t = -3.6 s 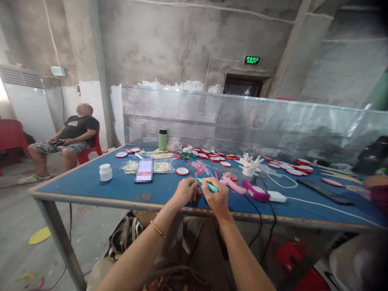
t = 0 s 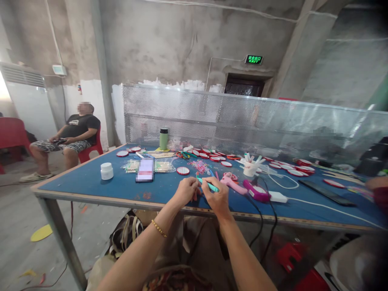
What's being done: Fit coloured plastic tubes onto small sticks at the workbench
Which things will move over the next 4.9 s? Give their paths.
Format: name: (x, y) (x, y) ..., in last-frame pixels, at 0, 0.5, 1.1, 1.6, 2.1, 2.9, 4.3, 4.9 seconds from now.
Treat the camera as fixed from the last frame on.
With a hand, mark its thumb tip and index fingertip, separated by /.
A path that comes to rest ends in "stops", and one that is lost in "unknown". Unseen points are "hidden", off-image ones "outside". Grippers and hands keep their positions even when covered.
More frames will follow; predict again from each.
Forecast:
teal marker pen: (209, 185) (210, 185) (217, 183) (221, 182) (216, 182) (209, 183) (209, 183) (213, 182)
right hand: (205, 181)/(201, 183) (205, 180)/(202, 183) (212, 178)/(209, 181) (215, 175)/(213, 177) (211, 176)/(209, 179) (204, 179)/(201, 182) (204, 179)/(201, 181) (209, 178)/(206, 180)

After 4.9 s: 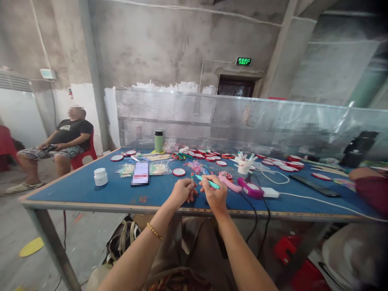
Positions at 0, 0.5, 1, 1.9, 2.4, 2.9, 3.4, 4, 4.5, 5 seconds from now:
teal marker pen: (209, 182) (207, 182) (214, 179) (243, 177) (229, 178) (234, 185) (220, 188) (211, 176) (204, 175) (203, 181)
right hand: (204, 177)/(201, 181) (203, 177)/(202, 180) (210, 173)/(206, 172) (244, 182)/(245, 172) (232, 181)/(231, 182) (240, 188)/(238, 191) (225, 192)/(225, 194) (215, 179)/(216, 181) (205, 176)/(209, 178) (210, 181)/(211, 180)

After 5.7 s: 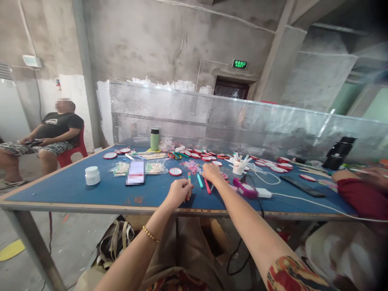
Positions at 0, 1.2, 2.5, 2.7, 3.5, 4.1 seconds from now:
small wooden craft stick: (189, 179) (189, 179) (188, 179) (188, 178) (181, 175) (187, 177)
blue marker pen: hidden (223, 178) (200, 187) stops
pink marker pen: (209, 176) (209, 176) (210, 165) (218, 172) (196, 173) (211, 167)
left hand: (190, 187)/(192, 191) (190, 186)/(192, 189) (190, 185)/(192, 189) (190, 185)/(192, 189) (185, 178)/(186, 183) (188, 184)/(191, 187)
right hand: (205, 172)/(204, 170) (221, 175)/(220, 174) (209, 161)/(207, 159) (220, 171)/(217, 166) (197, 185)/(190, 183) (206, 169)/(201, 164)

